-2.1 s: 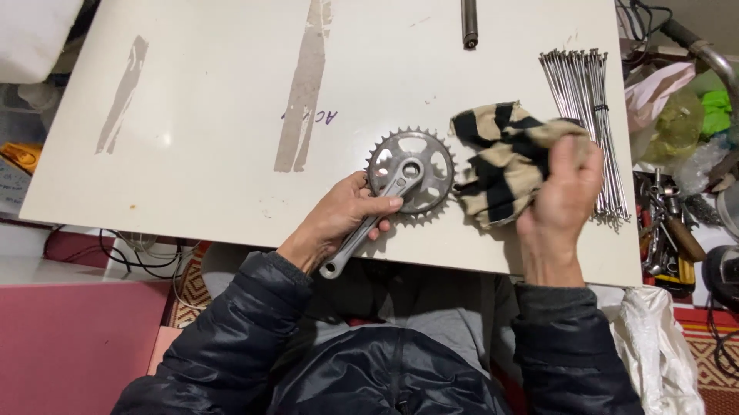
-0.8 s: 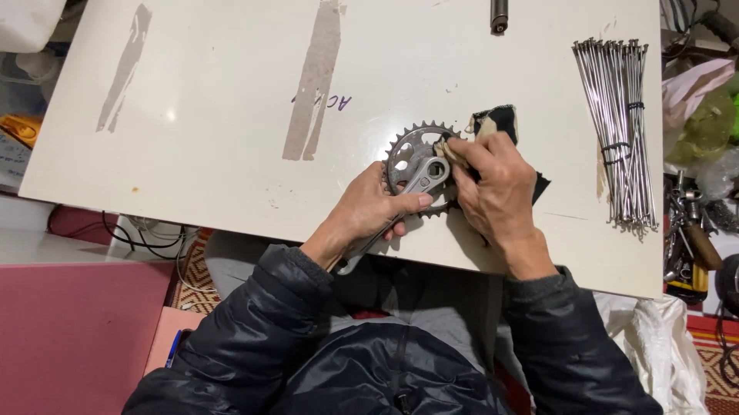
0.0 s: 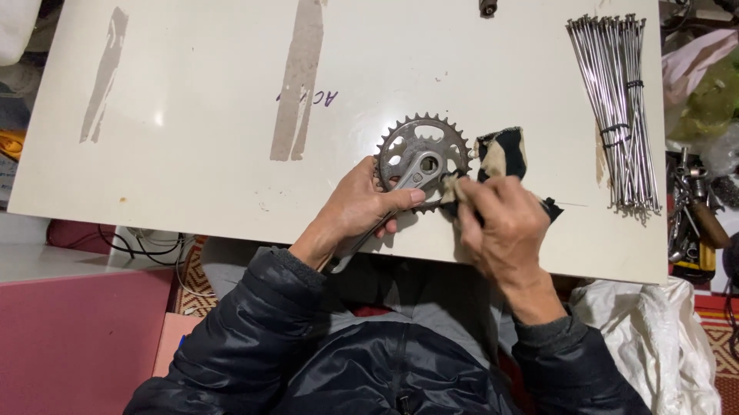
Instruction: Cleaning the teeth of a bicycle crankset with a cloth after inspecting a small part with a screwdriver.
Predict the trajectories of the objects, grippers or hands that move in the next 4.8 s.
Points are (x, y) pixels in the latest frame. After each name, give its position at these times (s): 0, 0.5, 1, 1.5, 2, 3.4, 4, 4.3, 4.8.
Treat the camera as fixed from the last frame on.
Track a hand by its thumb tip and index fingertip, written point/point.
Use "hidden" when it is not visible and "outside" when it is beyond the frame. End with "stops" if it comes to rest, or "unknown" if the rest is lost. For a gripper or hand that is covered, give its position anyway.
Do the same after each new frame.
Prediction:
black and beige striped cloth: (497, 175) (508, 152) (500, 148) (488, 138) (486, 139) (491, 149) (477, 147) (479, 150) (474, 146)
right hand: (463, 194)/(463, 189) (473, 162)/(471, 157) (467, 144)/(465, 144) (450, 131)/(449, 131) (448, 130)/(448, 128) (464, 118)/(464, 119) (456, 106)/(461, 103) (436, 124)/(436, 122) (422, 131)/(424, 127)

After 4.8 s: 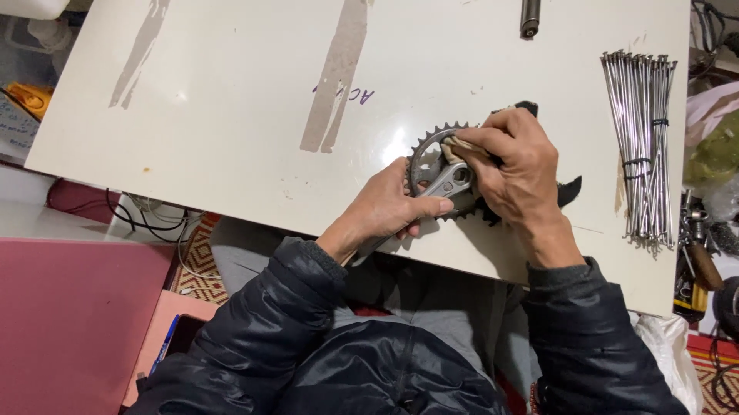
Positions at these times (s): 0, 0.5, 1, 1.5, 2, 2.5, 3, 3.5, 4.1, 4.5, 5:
black and beige striped cloth: (503, 161) (495, 153) (498, 151) (492, 167) (491, 182) (496, 178) (494, 206) (504, 215) (503, 225) (507, 224) (492, 230)
left hand: (451, 205)/(424, 188) (450, 204)/(421, 188) (451, 204)/(423, 185) (448, 200)/(421, 185) (446, 202)/(418, 188) (447, 201)/(418, 188) (446, 200)/(417, 171) stops
right hand: (454, 141)/(457, 136) (491, 106)/(493, 95) (502, 105)/(514, 94) (468, 137)/(488, 118) (463, 156)/(468, 134) (481, 146)/(494, 129) (483, 160)/(483, 149) (467, 197)/(464, 183) (445, 202)/(448, 195) (481, 190)/(487, 179) (451, 202)/(453, 192)

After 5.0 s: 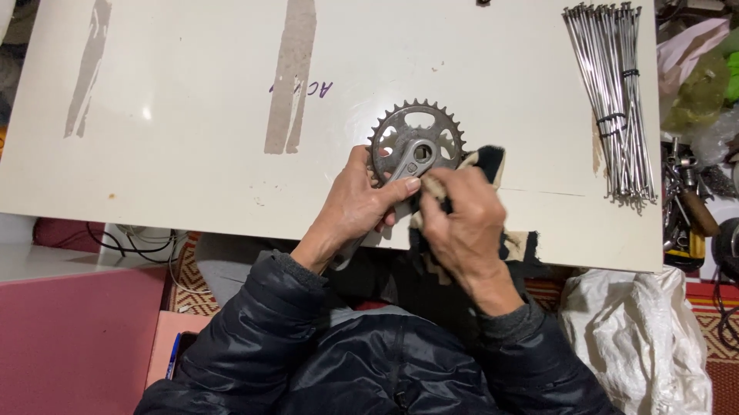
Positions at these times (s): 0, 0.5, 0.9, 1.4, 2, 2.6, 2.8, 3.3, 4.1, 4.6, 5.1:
black and beige striped cloth: (471, 210) (474, 205) (484, 198) (487, 207) (483, 212) (471, 212) (482, 208) (470, 213) (469, 211) (462, 212) (469, 211)
right hand: (426, 187)/(425, 177) (443, 175)/(446, 165) (462, 162)/(465, 152) (454, 194)/(450, 182) (451, 197)/(454, 181) (429, 208)/(435, 193) (453, 183)/(454, 172) (442, 197)/(448, 188) (436, 202)/(438, 191) (428, 196)/(429, 193) (435, 193)/(434, 186)

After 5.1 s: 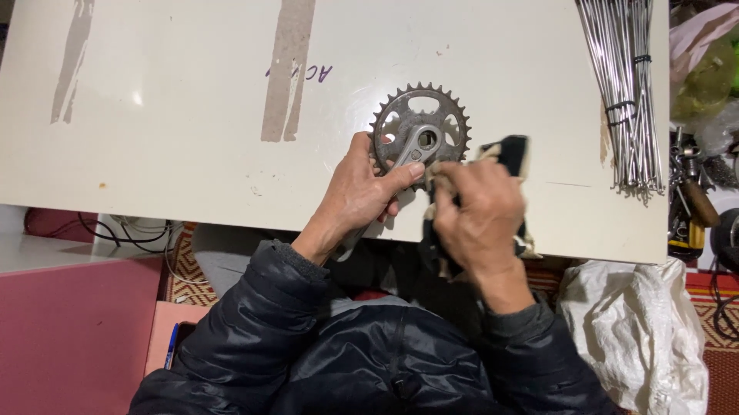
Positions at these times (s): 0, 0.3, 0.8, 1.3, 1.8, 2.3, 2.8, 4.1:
black and beige striped cloth: (476, 201) (480, 196) (469, 195) (476, 190) (468, 194) (467, 195) (466, 188) (482, 169)
right hand: (441, 182)/(440, 174) (454, 172)/(454, 169) (413, 186)/(407, 190) (432, 177)/(428, 181) (421, 171)/(423, 172) (427, 172)/(426, 173) (452, 149)/(454, 147) (445, 125)/(450, 121)

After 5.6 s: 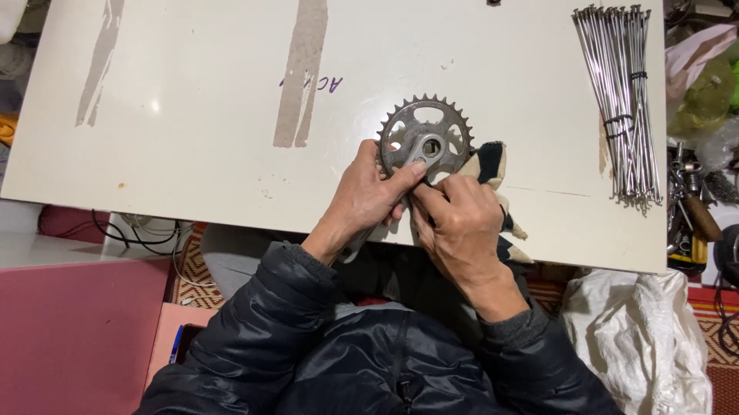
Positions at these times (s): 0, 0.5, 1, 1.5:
right hand: (416, 191)/(416, 193) (435, 164)/(434, 168) (438, 167)/(440, 165) (451, 150)/(459, 151)

